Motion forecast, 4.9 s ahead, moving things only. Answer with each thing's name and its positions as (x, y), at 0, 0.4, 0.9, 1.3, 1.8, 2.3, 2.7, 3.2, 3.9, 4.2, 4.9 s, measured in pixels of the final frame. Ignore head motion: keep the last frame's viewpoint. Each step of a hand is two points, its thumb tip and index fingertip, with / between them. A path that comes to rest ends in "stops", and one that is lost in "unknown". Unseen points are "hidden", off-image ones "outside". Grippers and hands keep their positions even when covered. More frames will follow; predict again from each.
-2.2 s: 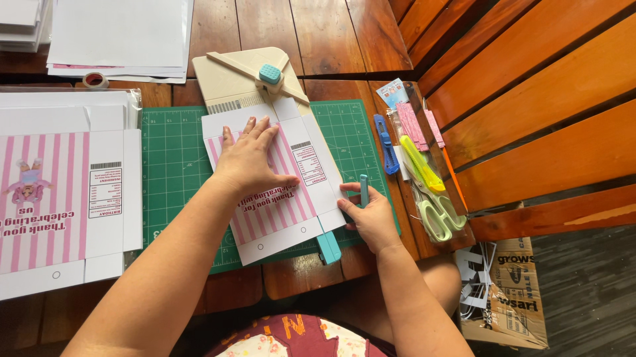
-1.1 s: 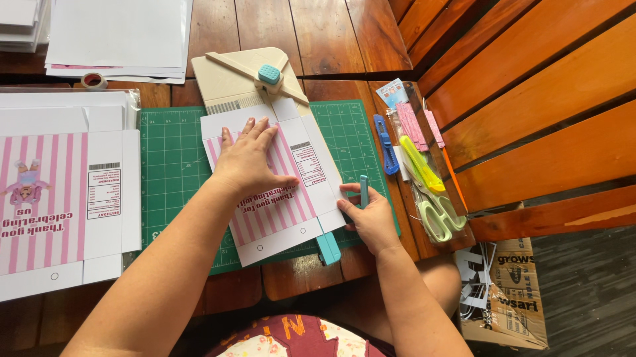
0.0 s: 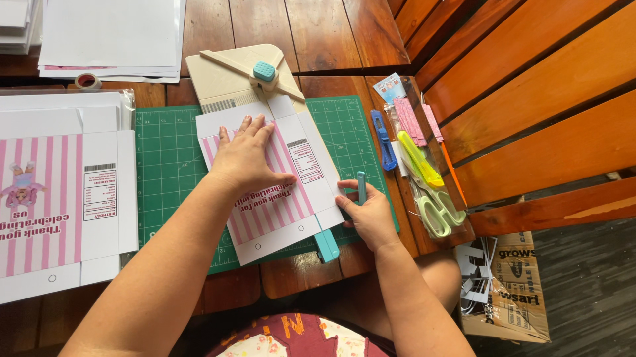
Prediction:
pink striped paper bag template: (270, 179) (270, 180) (270, 179) (271, 179) (267, 178) (266, 179) (267, 178) (267, 178) (270, 178) (270, 178) (246, 192)
teal scoring tool: (362, 192) (361, 192) (361, 191) (383, 178) (302, 119) (298, 119) (294, 123) (314, 159) (343, 223) (359, 229) (354, 206)
left hand: (298, 177)/(272, 126) (298, 177)/(273, 126) (299, 178)/(272, 126) (298, 181)/(273, 128) (299, 180)/(271, 126) (298, 180)/(270, 125) (298, 180)/(271, 126) (297, 179)/(270, 126) (297, 180)/(271, 125) (298, 183)/(270, 125) (301, 198)/(292, 150)
right hand: (336, 197)/(342, 185) (336, 197)/(342, 185) (336, 196)/(342, 184) (392, 158)/(362, 165) (289, 115)/(286, 112) (288, 115)/(284, 116) (286, 119)/(282, 120) (300, 156)/(295, 157) (327, 215)/(323, 216) (342, 223)/(337, 227) (331, 213)/(337, 195)

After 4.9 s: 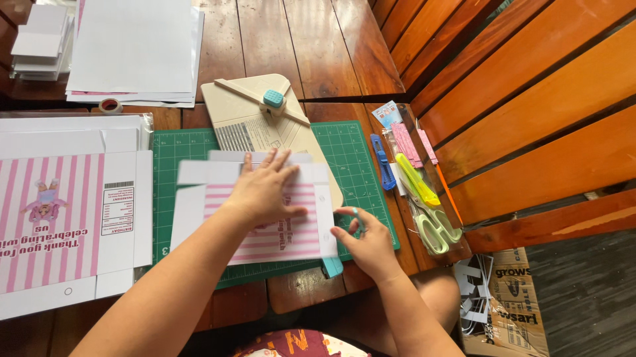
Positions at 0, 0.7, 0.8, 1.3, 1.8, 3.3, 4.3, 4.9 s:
pink striped paper bag template: (256, 208) (245, 203) stops
teal scoring tool: (357, 222) (346, 215) (345, 214) (345, 212) (344, 212) (346, 153) (301, 142) (310, 160)
left hand: (308, 214)/(300, 170) (298, 194)/(279, 147) stops
right hand: (335, 229)/(341, 212) (323, 220)/(326, 205) (322, 220)/(325, 205) (322, 219)/(326, 204) (323, 220)/(326, 205) (355, 133)/(322, 153) (295, 141)/(286, 140) (301, 159)/(293, 159)

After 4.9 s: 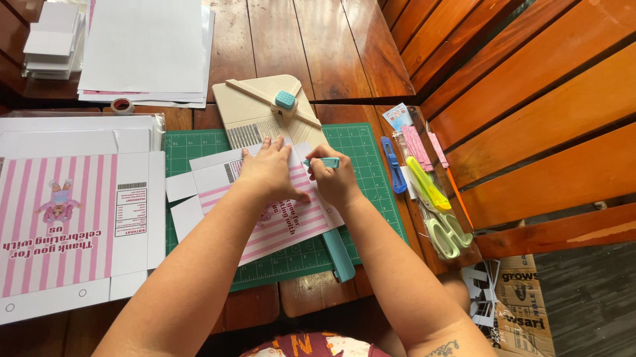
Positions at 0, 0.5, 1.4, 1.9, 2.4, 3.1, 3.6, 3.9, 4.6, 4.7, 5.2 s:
pink striped paper bag template: (256, 202) (256, 202) (256, 202) (254, 203) (255, 203) (262, 214) (275, 232) (315, 241) (367, 46) (362, 44) (356, 61)
teal scoring tool: (322, 163) (330, 167) (333, 181) (352, 227) (367, 237) (356, 182) (369, 208) (397, 224) (379, 97) (372, 94) (356, 100)
left hand: (309, 199)/(291, 148) (310, 199)/(290, 148) (311, 199)/(290, 147) (311, 199)/(289, 147) (312, 199)/(290, 147) (315, 195)/(295, 150) (330, 212)/(303, 167) (323, 195)/(305, 160) (310, 212)/(306, 180) (310, 212)/(305, 181) (295, 219)/(298, 196)
right hand: (314, 162)/(305, 162) (319, 164)/(310, 163) (324, 180)/(314, 180) (342, 221)/(332, 220) (357, 230)/(344, 234) (337, 199)/(337, 193) (341, 231)/(356, 216) (376, 236)/(372, 227) (370, 82)/(373, 82) (363, 81)/(368, 80) (339, 99)/(344, 106)

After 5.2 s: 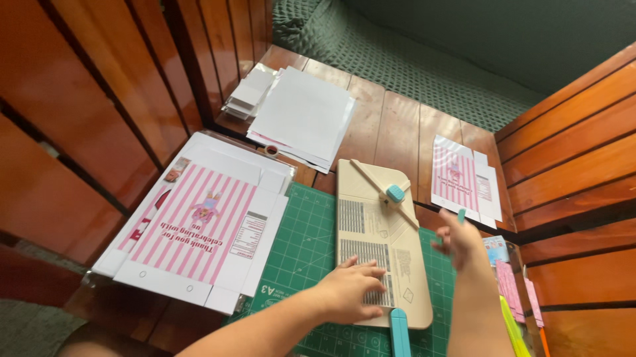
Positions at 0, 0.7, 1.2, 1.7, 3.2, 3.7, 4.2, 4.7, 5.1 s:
pink striped paper bag template: (207, 227) (215, 228) (216, 223) (323, 281) (335, 292) stops
teal scoring tool: (460, 219) (473, 352) (474, 350) (448, 331) (447, 339) stops
left hand: (382, 313)/(386, 290) (199, 226)/(148, 210) (176, 213)/(163, 210) (319, 237)/(316, 228) (396, 306)/(395, 261) (397, 309)/(395, 262) (401, 312)/(396, 263) (405, 322)/(396, 265) (408, 335)/(396, 264)
right hand: (444, 213)/(444, 219) (445, 341)/(446, 329) (451, 339)/(445, 328) (427, 328)/(419, 297) (419, 335)/(423, 318) stops

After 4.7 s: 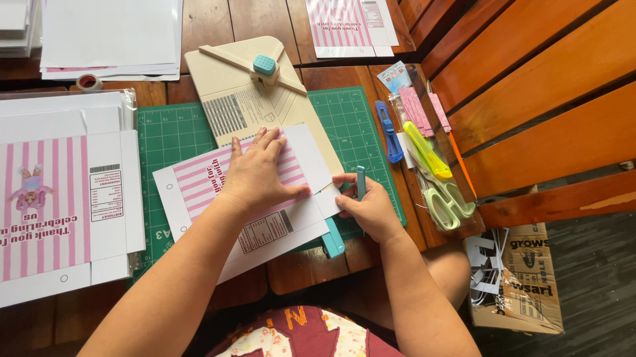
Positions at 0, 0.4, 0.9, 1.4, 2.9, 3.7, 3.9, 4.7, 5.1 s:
teal scoring tool: (361, 186) (361, 187) (360, 187) (367, 185) (323, 142) (305, 129) (303, 130) (302, 136) (318, 164)
left hand: (310, 191)/(286, 141) (315, 201)/(285, 141) stops
right hand: (336, 198)/(336, 178) (337, 197)/(336, 178) (335, 198)/(335, 179) (338, 193)/(340, 176) (303, 127)/(302, 122) (290, 120)/(283, 122) (291, 120)/(284, 123) (288, 125)/(282, 131) (300, 154)/(293, 160)

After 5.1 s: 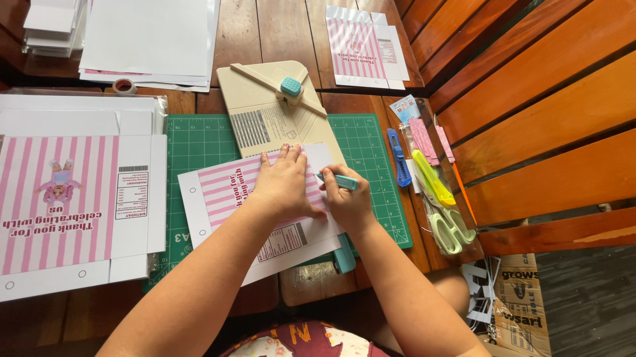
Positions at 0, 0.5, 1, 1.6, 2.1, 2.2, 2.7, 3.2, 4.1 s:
pink striped paper bag template: (265, 210) (265, 210) (264, 211) (262, 212) (255, 205) (262, 204) (270, 199) stops
teal scoring tool: (339, 180) (352, 214) (362, 240) (413, 237) (370, 230) (365, 226) (361, 204) stops
left hand: (328, 217)/(303, 156) (328, 218)/(303, 156) (328, 219)/(303, 157) (325, 210)/(292, 152) (318, 202)/(308, 157) (321, 188)/(302, 146) (308, 158)/(295, 132) (316, 186)/(295, 137) unknown
right hand: (324, 170)/(316, 175) (337, 202)/(328, 205) (347, 224)/(338, 226) (402, 222)/(386, 238) (352, 235)/(357, 226) (346, 233)/(350, 224) (336, 215)/(341, 210) stops

